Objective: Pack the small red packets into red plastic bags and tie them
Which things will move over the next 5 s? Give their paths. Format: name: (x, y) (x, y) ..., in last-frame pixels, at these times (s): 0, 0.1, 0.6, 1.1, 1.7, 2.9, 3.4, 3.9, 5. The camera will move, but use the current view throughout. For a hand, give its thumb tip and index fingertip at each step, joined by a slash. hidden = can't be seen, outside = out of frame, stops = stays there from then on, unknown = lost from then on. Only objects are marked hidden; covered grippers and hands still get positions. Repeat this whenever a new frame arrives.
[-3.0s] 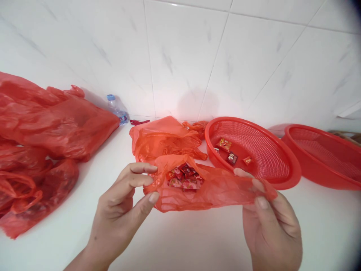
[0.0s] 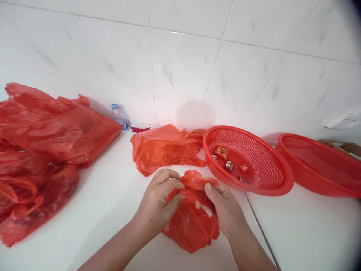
red plastic bag filled with packets: (192, 215) (192, 217) (193, 214) (191, 216) (187, 213) (189, 224) (77, 170) (48, 181) (46, 186)
left hand: (176, 192)/(184, 193) (175, 192)/(183, 194) (185, 204)/(188, 203) (180, 201)/(185, 204) (165, 200)/(166, 205) (168, 217)/(184, 204) (27, 193)/(32, 167) (71, 192)/(58, 178) (177, 173)/(177, 158)
right hand: (206, 184)/(199, 202) (207, 194)/(194, 209) (209, 195)/(200, 179) (208, 191)/(204, 180) (221, 188)/(225, 173) (216, 207)/(218, 202) unknown

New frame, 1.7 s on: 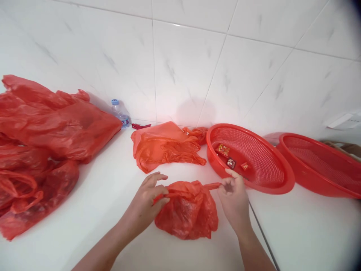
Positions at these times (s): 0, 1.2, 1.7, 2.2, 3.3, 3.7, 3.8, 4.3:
red plastic bag filled with packets: (187, 210) (185, 224) (63, 170) (42, 177) (43, 184) stops
red plastic bag: (168, 152) (168, 152) (168, 152) (168, 152) (168, 151) (181, 169) (180, 172) (192, 200)
left hand: (165, 197)/(166, 202) (168, 214)/(184, 201) (26, 188)/(31, 162) (71, 188)/(57, 173) (177, 171)/(178, 155) (163, 170)/(171, 169) (161, 171)/(169, 166) (167, 159)/(171, 151)
right hand: (221, 187)/(226, 172) (216, 204)/(217, 200) unknown

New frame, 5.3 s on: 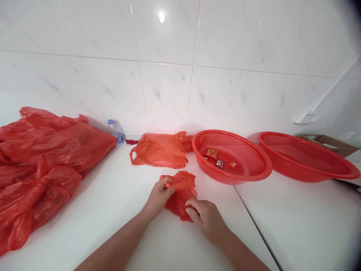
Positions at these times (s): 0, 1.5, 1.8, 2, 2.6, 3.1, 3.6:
red plastic bag: (182, 193) hidden (172, 200) (172, 200) (170, 204) (169, 201) (167, 200)
left hand: (177, 184)/(177, 187) (163, 252)/(175, 249) (147, 196)/(156, 185) (148, 194)/(157, 187) (149, 209)/(158, 191) (148, 188)/(141, 171) (142, 179)/(142, 181)

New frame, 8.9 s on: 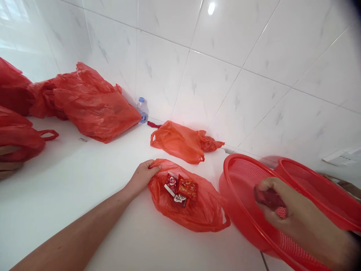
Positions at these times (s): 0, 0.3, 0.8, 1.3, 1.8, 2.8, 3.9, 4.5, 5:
red plastic bag: (189, 197) (181, 196) (188, 198) (187, 198) (188, 195) (190, 203) (192, 226) (189, 178) (189, 176)
small red snack packets: hidden (197, 198) (180, 199) (180, 199) (180, 200) (176, 206) hidden hidden hidden
left hand: (163, 167)/(164, 167) (163, 167)/(163, 168) (163, 167)/(164, 167) (163, 167)/(163, 167) (164, 159)/(161, 158) (147, 172)/(147, 162) unknown

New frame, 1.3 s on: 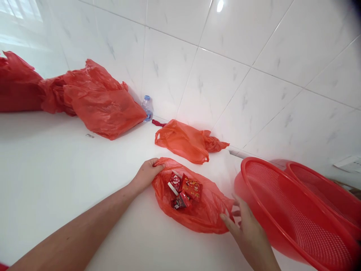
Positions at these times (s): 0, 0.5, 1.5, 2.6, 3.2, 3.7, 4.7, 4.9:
red plastic bag: (191, 197) (192, 195) (195, 203) (197, 226) (193, 178) (193, 175) (193, 186) (193, 187)
bunch of red and orange snack packets: (185, 188) (188, 190) (188, 195) hidden hidden hidden hidden hidden
left hand: (167, 165)/(167, 165) (169, 158)/(166, 156) (153, 170)/(153, 160) unknown
right hand: (225, 213)/(231, 198) (241, 199)/(239, 206) (248, 221)/(246, 209) (231, 212)/(225, 188) (215, 159)/(217, 165) (210, 158)/(202, 156) (193, 166)/(189, 159) (193, 164)/(190, 166)

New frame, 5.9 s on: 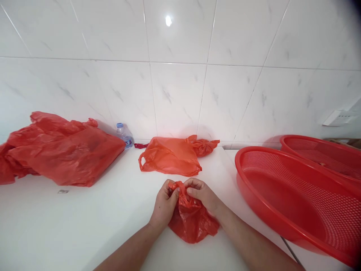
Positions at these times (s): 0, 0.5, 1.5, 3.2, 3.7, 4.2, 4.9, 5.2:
red plastic bag: (191, 213) (189, 210) (196, 210) (169, 253) (94, 231) (44, 217) stops
orange-red plastic bag: (170, 156) (170, 156) (170, 156) (170, 156) (170, 156) (170, 156) (174, 159) (175, 169)
left hand: (181, 187)/(177, 192) (178, 185)/(173, 191) (178, 201)/(187, 200) (155, 217)/(171, 204) unknown
right hand: (188, 188)/(185, 187) (183, 192)/(183, 181) (199, 183)/(195, 179) (203, 176)/(203, 181) (204, 176)/(204, 181) (206, 177)/(204, 181) (196, 179)/(203, 162) (199, 179)/(201, 168)

